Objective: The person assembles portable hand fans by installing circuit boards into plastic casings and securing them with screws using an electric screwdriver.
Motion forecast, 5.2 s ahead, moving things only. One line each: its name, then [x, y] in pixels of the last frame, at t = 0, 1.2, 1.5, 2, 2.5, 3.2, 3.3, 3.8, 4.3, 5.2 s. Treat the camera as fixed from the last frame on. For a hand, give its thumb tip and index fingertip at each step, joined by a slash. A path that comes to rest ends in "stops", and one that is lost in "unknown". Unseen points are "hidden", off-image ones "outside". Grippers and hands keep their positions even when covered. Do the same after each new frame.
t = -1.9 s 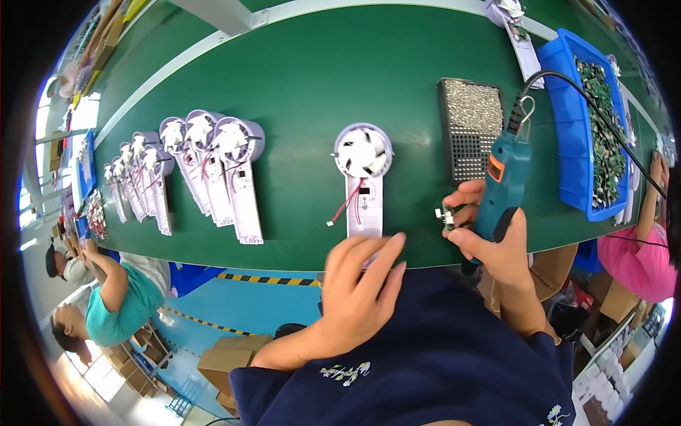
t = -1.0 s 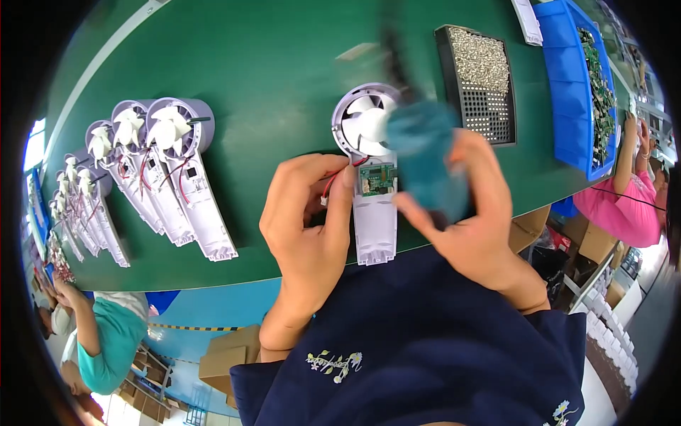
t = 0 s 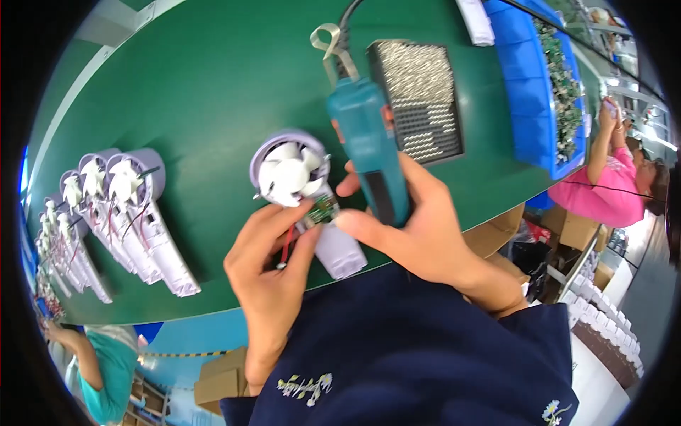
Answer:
teal electric screwdriver: [369, 149] [563, 150] [582, 179] [550, 263] [490, 316] [642, 171] [646, 132] [577, 48] [574, 52] [431, 129]
lilac hand fan casing: [309, 202] [351, 163] [351, 167] [358, 165] [351, 167] [337, 17] [366, 2] outside outside outside
small green circuit board: [320, 210] [361, 171] [359, 174] [359, 173] [349, 178] outside outside outside outside hidden
left hand: [316, 230]/[304, 203] [348, 194]/[341, 163] [347, 194]/[343, 166] [357, 186]/[354, 156] [357, 187]/[355, 158] [338, 17]/outside outside outside outside [358, 231]/[353, 216]
right hand: [356, 212]/[368, 168] [605, 258]/[541, 111] [594, 255]/[555, 128] [563, 333]/[532, 216] [473, 316]/[466, 262] [652, 200]/[619, 154] [654, 156]/[617, 123] [562, 77]/[566, 77] [568, 95]/[575, 79] [387, 215]/[374, 186]

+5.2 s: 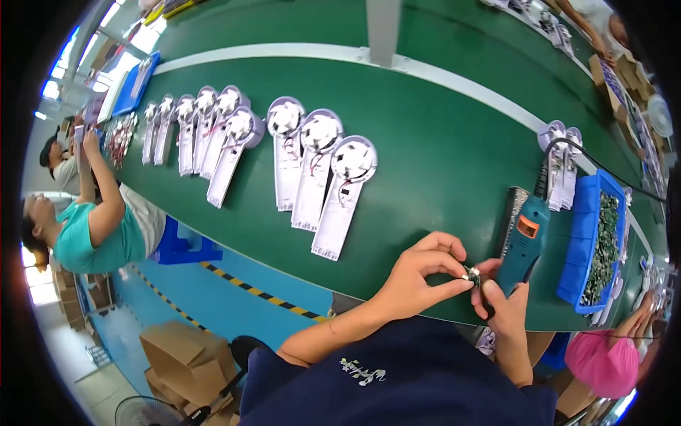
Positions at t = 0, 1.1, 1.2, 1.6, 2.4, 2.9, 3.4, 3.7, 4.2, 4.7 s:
teal electric screwdriver: [522, 245] [525, 254] [526, 254] [473, 240] [480, 224] [472, 222] [476, 224] [477, 224] [467, 222] [493, 227]
lilac hand fan casing: [344, 192] [441, 254] [446, 255] [448, 261] [447, 257] [445, 256] [448, 254] [448, 253] [448, 253] [442, 254]
small green circuit board: [472, 276] [474, 283] [474, 281] [452, 265] [446, 264] [442, 263] [445, 261] [445, 261] [445, 261] [438, 260]
left hand: [463, 285]/[465, 275] [427, 266]/[442, 259] [429, 265]/[444, 258] [432, 255]/[430, 248] [435, 261]/[436, 252] [432, 261]/[433, 252] [434, 259]/[436, 251] [434, 258]/[435, 250] [432, 260]/[434, 250] [432, 270]/[435, 250]
right hand: [482, 283]/[479, 266] [479, 294]/[487, 261] [479, 294]/[488, 261] [459, 281]/[473, 254] [454, 264]/[465, 255] [450, 264]/[464, 251] [453, 259]/[464, 252] [452, 258]/[465, 253] [450, 257]/[465, 252] [490, 275]/[488, 255]

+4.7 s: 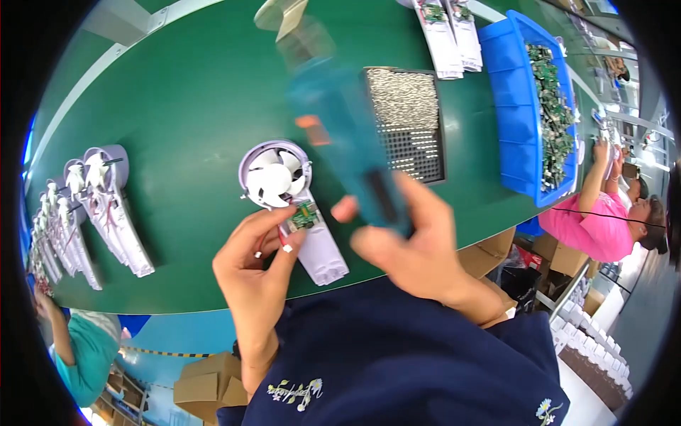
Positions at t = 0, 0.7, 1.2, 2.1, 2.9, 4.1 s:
teal electric screwdriver: [351, 144] [571, 187] [576, 207] [526, 275] [619, 223] [545, 50]
lilac hand fan casing: [298, 211] [340, 178] [341, 178] [351, 171] [330, 31] [400, 7]
small green circuit board: [303, 216] [345, 182] [345, 183] [355, 179] [332, 25] outside
left hand: [302, 233]/[291, 206] [338, 199]/[332, 170] [339, 199]/[336, 169] [344, 200]/[346, 166] [321, 37]/[324, 16] [379, 35]/outside
right hand: [369, 229]/[366, 186] [590, 250]/[553, 147] [592, 271]/[572, 170] [535, 341]/[478, 246] [629, 246]/[610, 195] [538, 81]/[546, 73]

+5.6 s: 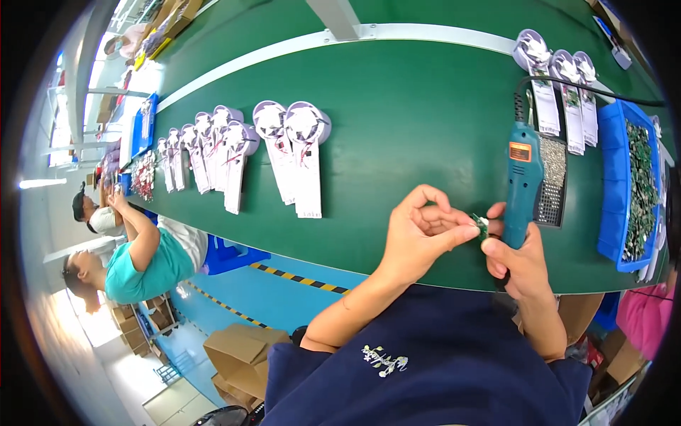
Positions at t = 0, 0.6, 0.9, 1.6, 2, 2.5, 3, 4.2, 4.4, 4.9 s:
teal electric screwdriver: [521, 186] [535, 196] [541, 207] [486, 221] [498, 198] [499, 191] [498, 191] [499, 192] [573, 221] [636, 240]
lilac hand fan casing: [308, 157] [334, 168] [458, 219] [463, 233] [466, 232] [464, 228] [464, 228] [466, 227] [463, 225] [487, 210]
small green circuit board: [480, 226] [486, 241] [491, 243] [466, 240] [465, 238] [464, 238] [465, 237] [468, 237] [463, 235] [485, 216]
left hand: [468, 227]/[446, 205] [345, 192]/[345, 178] [439, 244]/[447, 230] [452, 229]/[449, 222] [453, 235]/[449, 226] [452, 238]/[447, 231] [454, 243]/[447, 236] [457, 250]/[463, 226] [454, 247]/[457, 223] [478, 228]/[481, 207]
right hand: [483, 245]/[488, 211] [484, 261]/[493, 217] [490, 262]/[507, 220] [485, 253]/[498, 221] [472, 240]/[490, 226] [472, 238]/[483, 224] [471, 237]/[484, 225] [474, 233]/[488, 224] [545, 259]/[541, 233] [642, 293]/[631, 199]

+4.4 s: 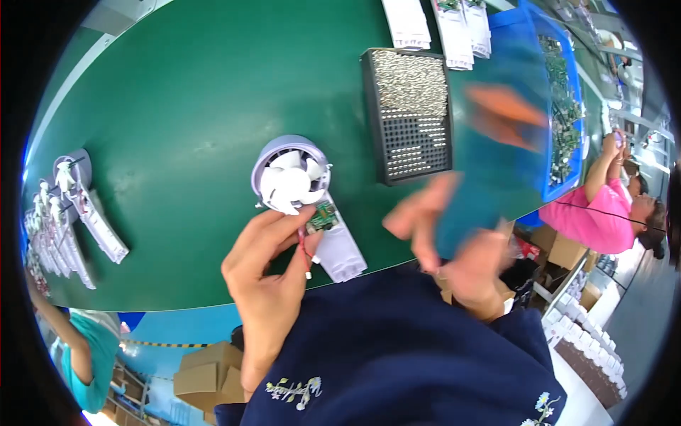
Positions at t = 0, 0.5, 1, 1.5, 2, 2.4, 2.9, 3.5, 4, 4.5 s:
teal electric screwdriver: [487, 176] [591, 191] [581, 187] [539, 311] [508, 309] [601, 262] [646, 168] [610, 89] [594, 155] [499, 157]
lilac hand fan casing: [313, 209] [344, 178] [339, 179] [346, 175] [349, 178] [352, 175] [286, 41] outside [286, 71] [266, 114]
small green circuit board: [321, 217] [349, 184] [345, 185] [353, 182] [355, 183] [355, 179] [285, 36] outside [283, 65] [264, 108]
left hand: [315, 234]/[306, 205] [338, 203]/[335, 173] [335, 204]/[330, 175] [345, 195]/[343, 165] [345, 198]/[347, 167] [347, 193]/[349, 163] [277, 51]/[286, 21] outside [280, 80]/[261, 45] [273, 142]/[274, 121]
right hand: [449, 243]/[434, 198] [600, 248]/[589, 141] [587, 244]/[560, 132] [554, 358]/[540, 298] [520, 369]/[491, 284] [606, 314]/[611, 230] [655, 189]/[631, 140] [626, 97]/[594, 88] [612, 180]/[553, 163] [536, 183]/[444, 187]

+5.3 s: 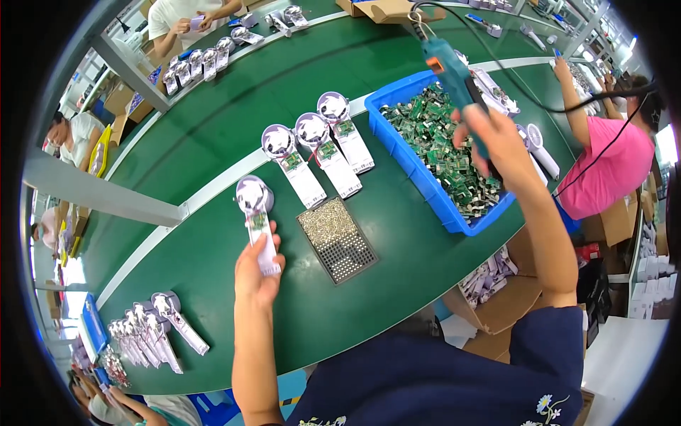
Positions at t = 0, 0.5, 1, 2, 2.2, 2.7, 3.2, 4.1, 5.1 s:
teal electric screwdriver: [460, 91] [399, 100] [403, 87] [330, 260] [322, 264] [323, 272] [316, 265] [337, 268] [363, 263]
lilac hand fan casing: [259, 224] [262, 187] [270, 183] [260, 196] stops
lilac hand fan casing: [179, 322] [179, 322] [179, 322] [179, 322] [179, 322] [179, 322] [179, 322] [249, 315] [306, 319]
lilac hand fan casing: [164, 343] [164, 343] [164, 343] [164, 343] [164, 343] [164, 343] [163, 346] [239, 330] [245, 338]
lilac hand fan casing: [148, 334] [148, 334] [148, 334] [148, 334] [148, 334] [148, 334] [147, 333] [206, 324] [215, 324]
lilac hand fan casing: [140, 340] [140, 340] [140, 340] [140, 340] [140, 340] [140, 340] [140, 340] [186, 336] [197, 332]
small green circuit board: [256, 222] [261, 185] [269, 181] [257, 192] stops
small green circuit board: hidden hidden hidden [311, 315] [315, 325] [318, 317] [316, 305] [329, 309] [348, 301]
left hand: [261, 235]/[267, 226] [264, 196]/[268, 188] [273, 192]/[277, 185] [305, 326]/[295, 313] [303, 332]/[290, 300] [309, 325]/[292, 316] [185, 309]/[148, 315] [259, 321]/[203, 314] [330, 325]/[326, 316]
right hand: [469, 111]/[455, 126] [419, 124]/[421, 103] [423, 112]/[426, 93] [321, 313]/[323, 288] [324, 318]/[321, 303] [332, 323]/[323, 308] [326, 309]/[314, 300] [341, 314]/[331, 304] [357, 311]/[351, 292]

